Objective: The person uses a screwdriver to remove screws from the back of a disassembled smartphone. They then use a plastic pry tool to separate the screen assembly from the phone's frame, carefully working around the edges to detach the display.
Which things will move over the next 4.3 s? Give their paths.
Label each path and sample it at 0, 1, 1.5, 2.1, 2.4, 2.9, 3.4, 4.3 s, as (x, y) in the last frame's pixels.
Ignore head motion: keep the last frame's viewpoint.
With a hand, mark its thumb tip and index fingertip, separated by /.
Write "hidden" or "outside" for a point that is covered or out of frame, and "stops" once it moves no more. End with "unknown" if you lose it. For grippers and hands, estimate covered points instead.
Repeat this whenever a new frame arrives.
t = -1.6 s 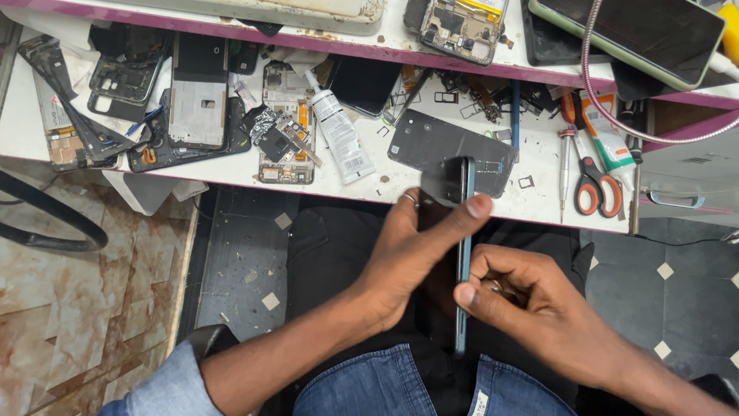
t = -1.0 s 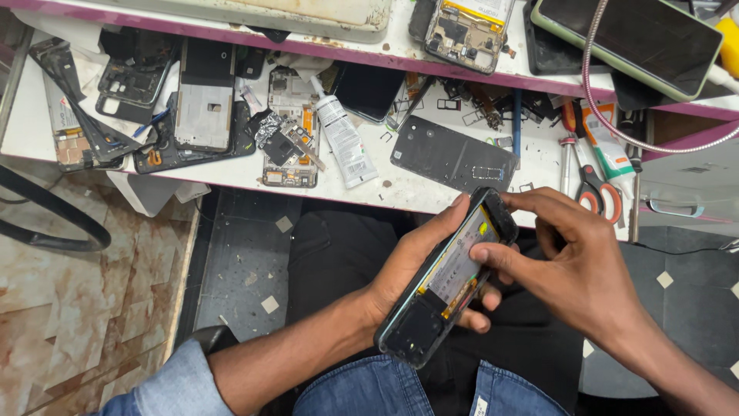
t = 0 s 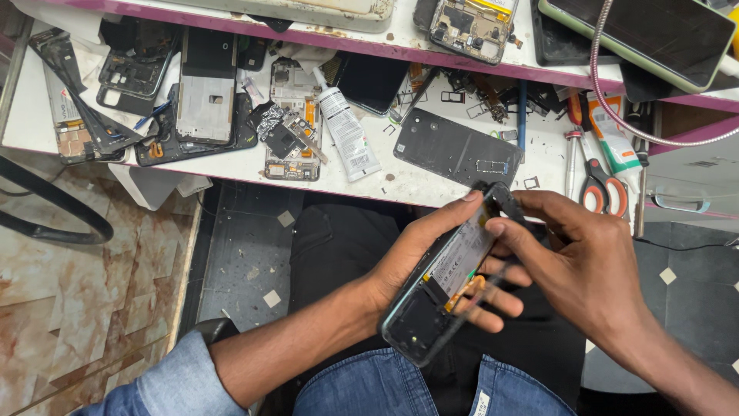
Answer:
opened smartphone with exposed battery: (448, 275) (444, 223) (485, 288) (562, 330) (559, 337) (561, 343) (562, 334) (583, 360)
black motherboard cover plate: (417, 325) (441, 154) (521, 238) hidden hidden hidden hidden hidden
small flat pry tool: hidden hidden (581, 196) (607, 331) (612, 329) (612, 332) (600, 337) (614, 344)
left hand: (462, 192)/(517, 253) (376, 146)/(481, 174) (457, 198)/(530, 282) (488, 324)/(547, 339) (491, 338)/(546, 338) (490, 329)/(541, 340) (505, 326)/(542, 336) (519, 344)/(549, 359)
right hand: (501, 229)/(509, 201) (461, 279)/(457, 280) (596, 209)/(573, 177) (630, 324)/(620, 296) (632, 322)/(611, 305) (635, 336)/(610, 312) (619, 341)/(628, 333) (629, 337)/(605, 339)

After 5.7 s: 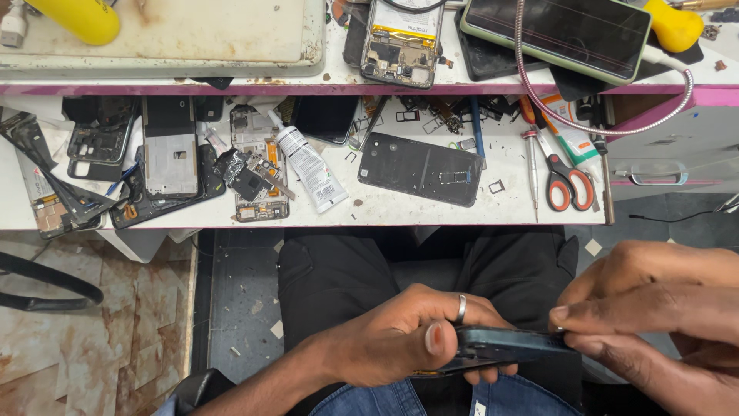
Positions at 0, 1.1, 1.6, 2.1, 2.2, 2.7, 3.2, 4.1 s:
opened smartphone with exposed battery: (502, 349) (493, 346) (451, 321) (449, 313) (452, 311) (449, 310) (441, 294) (443, 291)
black motherboard cover plate: hidden hidden (475, 271) (470, 264) (471, 260) (468, 261) (444, 233) (448, 233)
small flat pry tool: (559, 330) (541, 325) hidden hidden hidden hidden (521, 229) (508, 238)
left hand: (433, 336)/(505, 352) (438, 338)/(501, 360) (414, 238)/(499, 315) (414, 231)/(489, 307) (412, 231)/(488, 308) (399, 233)/(493, 299) (383, 215)/(489, 241) (389, 214)/(476, 270)
right hand: (572, 342)/(558, 318) (558, 327)/(548, 308) (515, 270)/(511, 242) (531, 240)/(520, 243) (548, 207)/(526, 211) (495, 306)/(486, 223) (525, 216)/(519, 208) (509, 225)/(500, 225)

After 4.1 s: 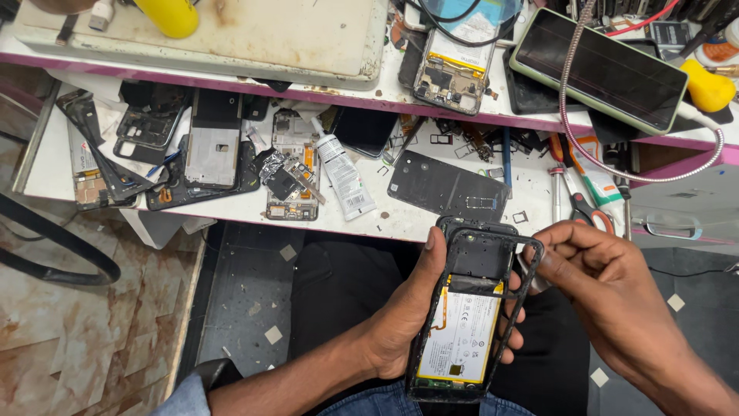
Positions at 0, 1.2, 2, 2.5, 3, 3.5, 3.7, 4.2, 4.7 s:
opened smartphone with exposed battery: (466, 312) (469, 315) (463, 320) (462, 318) (457, 313) (415, 298) (403, 294) (404, 297) (415, 299)
black motherboard cover plate: (480, 255) (482, 257) (493, 263) (488, 260) (480, 246) (466, 179) (433, 157) (413, 167) (413, 167)
small flat pry tool: (533, 268) hidden hidden hidden hidden hidden hidden hidden (538, 181)
left hand: (426, 230)/(504, 294) (423, 225)/(508, 303) (426, 228)/(519, 288) (423, 225)/(508, 298) (413, 219)/(496, 285) (354, 219)/(440, 259) (339, 218)/(428, 254) (344, 223)/(432, 259) (358, 219)/(447, 262)
right hand: (536, 256)/(526, 255) (544, 254)/(525, 225) (504, 288)/(510, 245) (512, 267)/(508, 241) (529, 243)/(515, 234) (501, 183)/(497, 167) (464, 198)/(457, 161) (463, 202)/(469, 162) (550, 177)/(547, 169)

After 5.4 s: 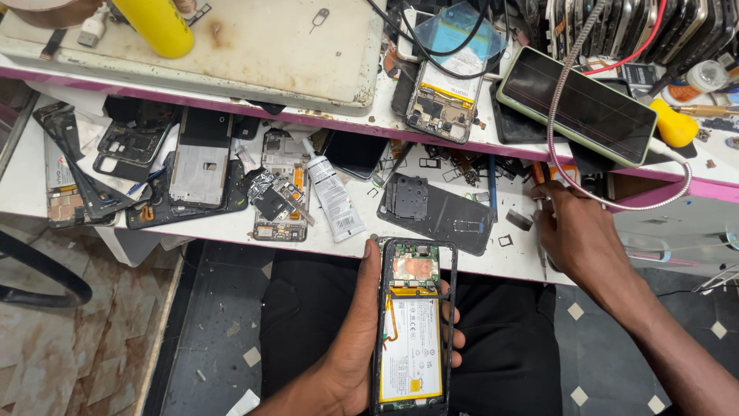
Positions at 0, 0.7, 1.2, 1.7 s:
silver screwdriver with pink cap: (543, 250) (516, 241) (495, 234) (443, 276)
left hand: (360, 245)/(446, 294) (365, 245)/(459, 298) (372, 250)/(465, 303) (355, 249)/(453, 289)
right hand: (544, 216)/(541, 191) (522, 234)/(517, 208) (543, 205)/(545, 198) (504, 249)/(516, 246)

